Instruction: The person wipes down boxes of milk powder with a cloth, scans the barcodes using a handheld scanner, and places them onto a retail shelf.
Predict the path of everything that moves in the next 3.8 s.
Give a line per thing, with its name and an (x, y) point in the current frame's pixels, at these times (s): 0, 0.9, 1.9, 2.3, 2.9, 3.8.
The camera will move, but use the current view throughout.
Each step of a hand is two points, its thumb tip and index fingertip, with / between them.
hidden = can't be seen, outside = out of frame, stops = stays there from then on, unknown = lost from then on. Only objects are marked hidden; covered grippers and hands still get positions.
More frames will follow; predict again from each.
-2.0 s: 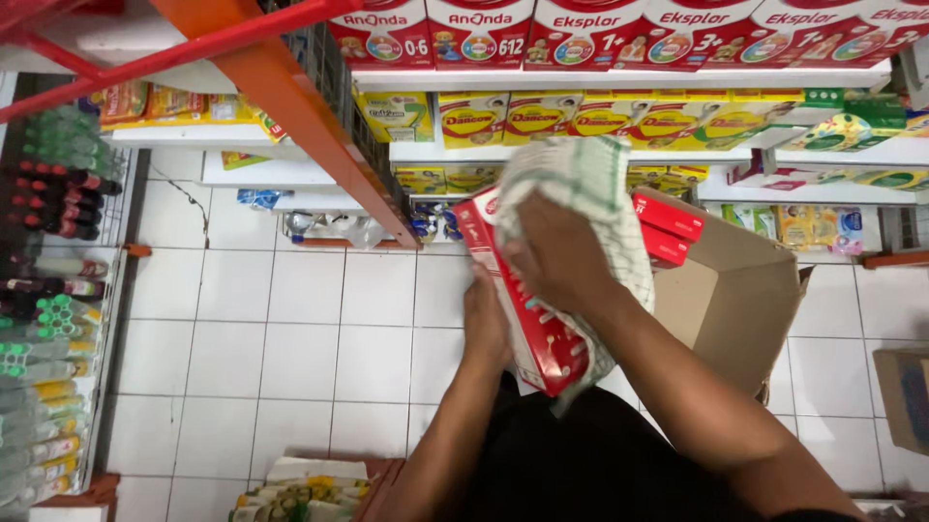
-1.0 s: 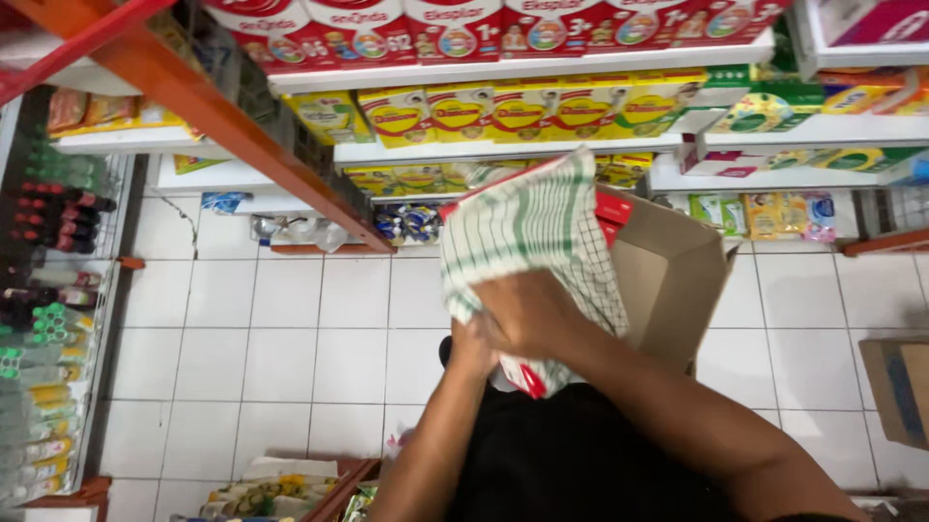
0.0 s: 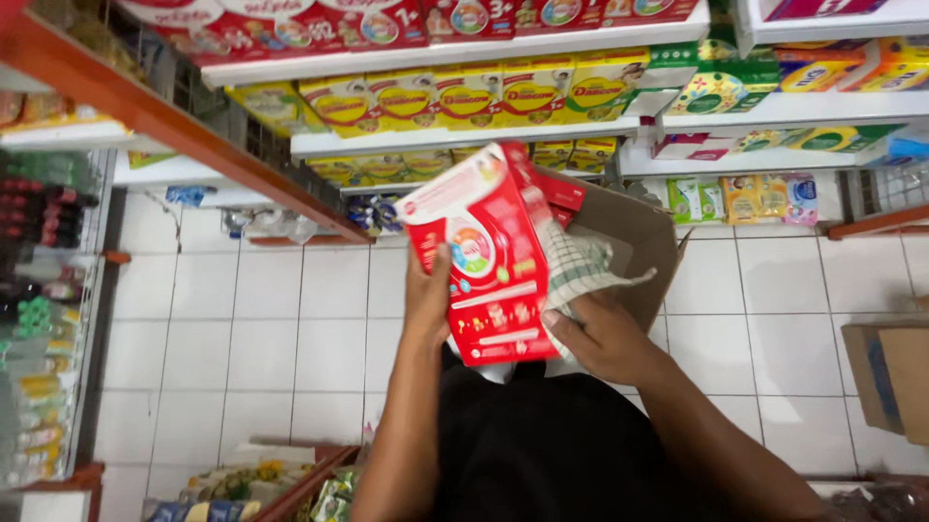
red SGM Eksplor 1+ milk powder box: (482, 261) (446, 301) (444, 299) (467, 313) (444, 285) (426, 263)
green and white checked cloth: (578, 276) (477, 256) (449, 196) (473, 255) (445, 201) (479, 249)
left hand: (447, 248)/(441, 227) (436, 248)/(461, 242) (430, 254)/(466, 247) (417, 265)/(454, 263) (412, 260)/(411, 222) (365, 229)/(398, 225)
right hand: (552, 312)/(553, 304) (430, 246)/(436, 246) (383, 239)/(420, 234) (413, 215)/(428, 220) (472, 217)/(468, 198) (478, 268)/(482, 218)

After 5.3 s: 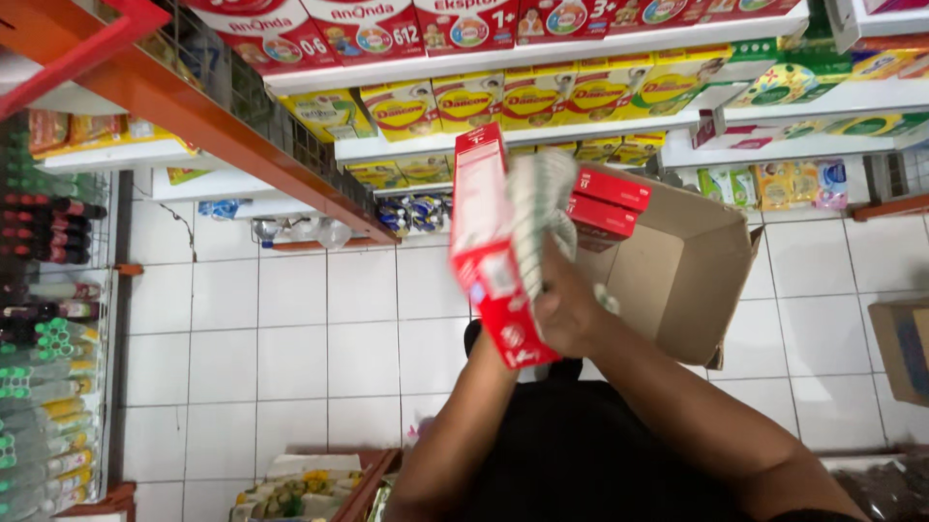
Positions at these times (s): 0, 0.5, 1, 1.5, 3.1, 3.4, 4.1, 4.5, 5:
red SGM Eksplor 1+ milk powder box: (491, 246) (525, 255) (565, 250) (592, 295) (710, 262) (742, 270) (705, 258) (725, 222) (733, 253)
green and white checked cloth: (540, 218) (562, 208) (639, 327) (508, 282) (568, 318) stops
black handheld barcode scanner: hidden hidden hidden hidden hidden outside outside (876, 274) (912, 268)
left hand: (485, 229)/(523, 210) (467, 240)/(499, 232) (447, 251)/(487, 216) (529, 284)/(553, 289) (667, 257)/(674, 261) (705, 271)/(710, 271) (694, 288)/(687, 269) (694, 249)/(694, 236) (694, 276)/(696, 259)
right hand: (534, 300)/(527, 232) (541, 296)/(538, 250) (655, 254)/(625, 233) (618, 305)/(600, 294) (910, 236)/(890, 236) outside outside (883, 306)/(868, 289) (908, 303)/(896, 277)

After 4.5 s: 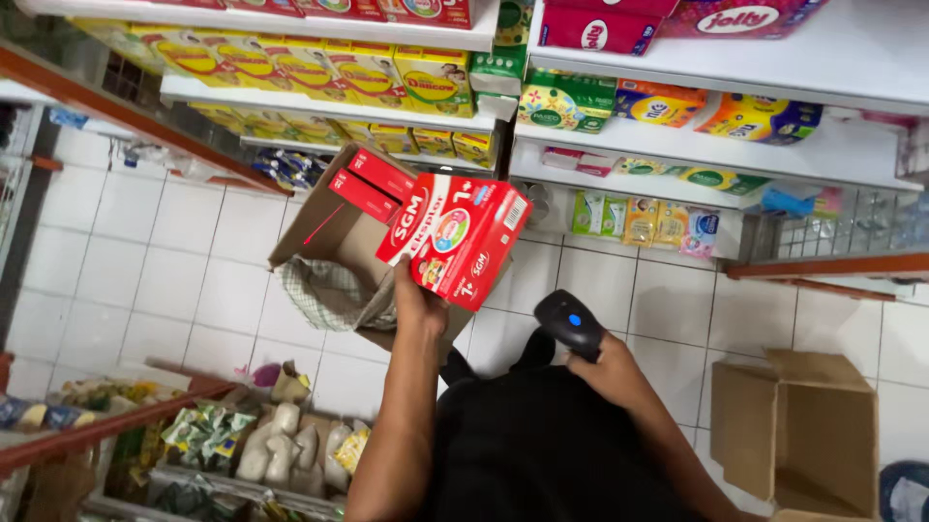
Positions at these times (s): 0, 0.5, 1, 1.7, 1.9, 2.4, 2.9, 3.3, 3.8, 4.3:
red SGM Eksplor 1+ milk powder box: (456, 238) (420, 267) (399, 283) (441, 257) (465, 252) (474, 273) (481, 273) (461, 286) (488, 246) (481, 257)
black handheld barcode scanner: (570, 323) (509, 318) (489, 318) (549, 291) (586, 276) (667, 223) (886, 21) (775, 130) (604, 265) (605, 262)
left hand: (401, 256)/(426, 244) (363, 278)/(391, 265) (341, 295)/(366, 285) (383, 273)/(405, 259) (408, 267)/(429, 254) (433, 287)/(451, 268) (441, 284)/(452, 270) (422, 300)/(436, 282) (437, 259)/(451, 251) (431, 274)/(447, 262)
right hand: (570, 357)/(571, 338) (509, 351)/(513, 324) (483, 350)/(489, 341) (549, 327)/(552, 305) (581, 317)/(583, 289) (659, 261)/(673, 236) (873, 57)/(918, 24) (763, 175)/(784, 139) (609, 299)/(623, 256) (612, 296)/(625, 251)

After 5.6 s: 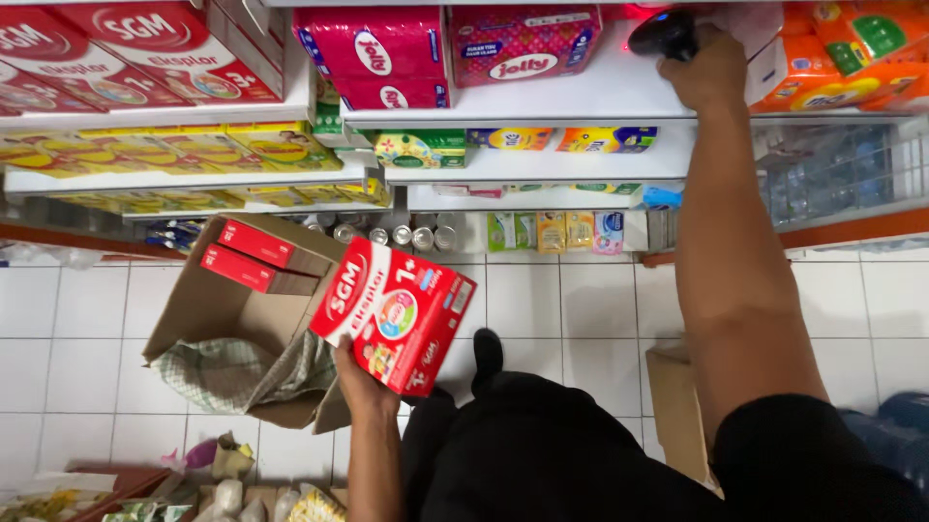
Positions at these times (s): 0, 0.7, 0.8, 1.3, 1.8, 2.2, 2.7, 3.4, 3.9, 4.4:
red SGM Eksplor 1+ milk powder box: (393, 315) (382, 325) (376, 326) (272, 355) (115, 351) (91, 326) (111, 315) outside hidden hidden
black handheld barcode scanner: (666, 35) (651, 46) (651, 46) (651, 46) (651, 46) (651, 46) (651, 46) hidden hidden hidden
left hand: (343, 334)/(359, 313) (329, 348)/(349, 331) (324, 345)/(343, 328) (206, 397)/(205, 362) (59, 418)/(87, 374) (17, 384)/(56, 338) (27, 336)/(40, 291) outside unknown
right hand: (661, 61)/(689, 34) (699, 76)/(723, 52) (688, 119)/(698, 112) (334, 350)/(336, 320) (199, 344)/(203, 314) (153, 332)/(175, 292) (152, 338)/(184, 306) outside unknown

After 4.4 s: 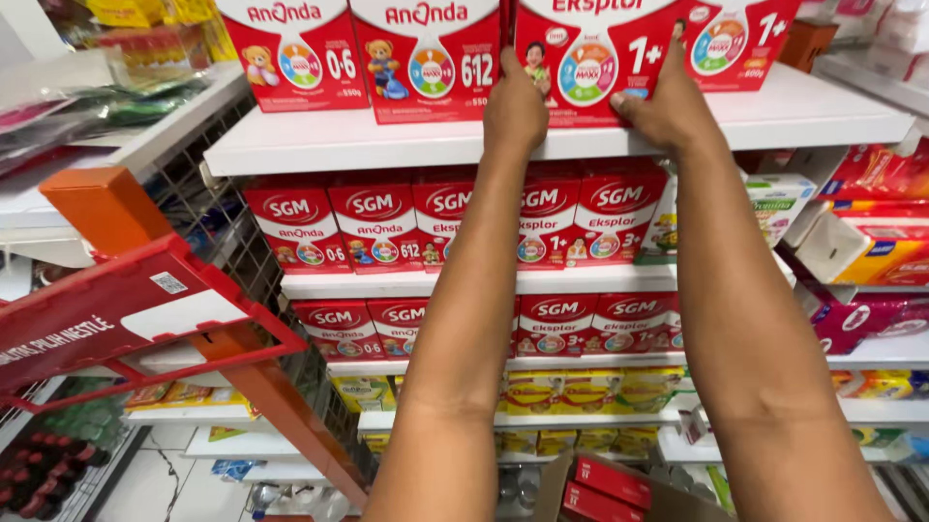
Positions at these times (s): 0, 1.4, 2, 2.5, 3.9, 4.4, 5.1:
red SGM Eksplor 1+ milk powder box: (592, 36) (588, 81) (586, 97) hidden hidden hidden hidden
green and white checked cloth: outside outside outside outside outside outside (620, 499)
red SGM Ananda 0-6 milk powder box: (601, 506) (601, 506) (601, 506) (601, 506) (585, 515) outside outside
left hand: (541, 93)/(507, 50) (556, 101)/(522, 90) (547, 92)/(534, 99) (497, 338)/(487, 323) (596, 515)/(587, 498) outside/(587, 499) outside/(515, 502)
right hand: (613, 101)/(677, 29) (616, 103)/(664, 69) (627, 99)/(639, 98) (697, 488)/(701, 488) outside outside (613, 471)/(618, 444)

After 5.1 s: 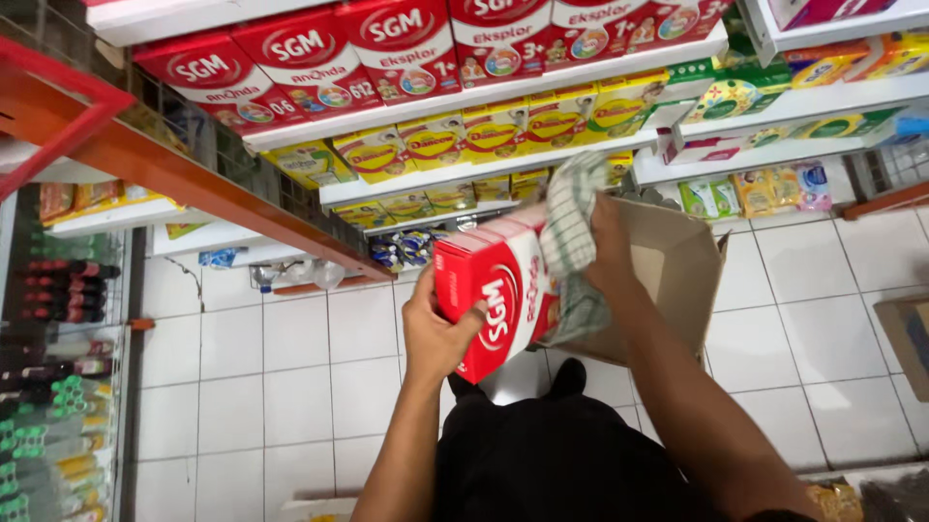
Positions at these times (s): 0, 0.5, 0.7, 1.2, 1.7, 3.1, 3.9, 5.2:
green and white checked cloth: (575, 239) (518, 292) (440, 298) (462, 330) (402, 320) (621, 291) (528, 277) (423, 278)
red SGM Ananda 0-6 milk powder box: (496, 294) (448, 332) (426, 358) (422, 329) (400, 264) (580, 340) (463, 277) (382, 282)
left hand: (486, 304)/(460, 258) (427, 331)/(422, 281) (428, 336)/(427, 294) (391, 294)/(379, 254) (370, 299)/(433, 271) (587, 366)/(574, 322) (482, 295)/(466, 274) (363, 245)/(391, 230)
right hand: (565, 216)/(573, 189) (512, 278)/(500, 258) (473, 288)/(465, 264) (481, 360)/(483, 304) (416, 374)/(452, 291) (612, 273)/(613, 267) (518, 372)/(514, 324) (418, 286)/(418, 274)

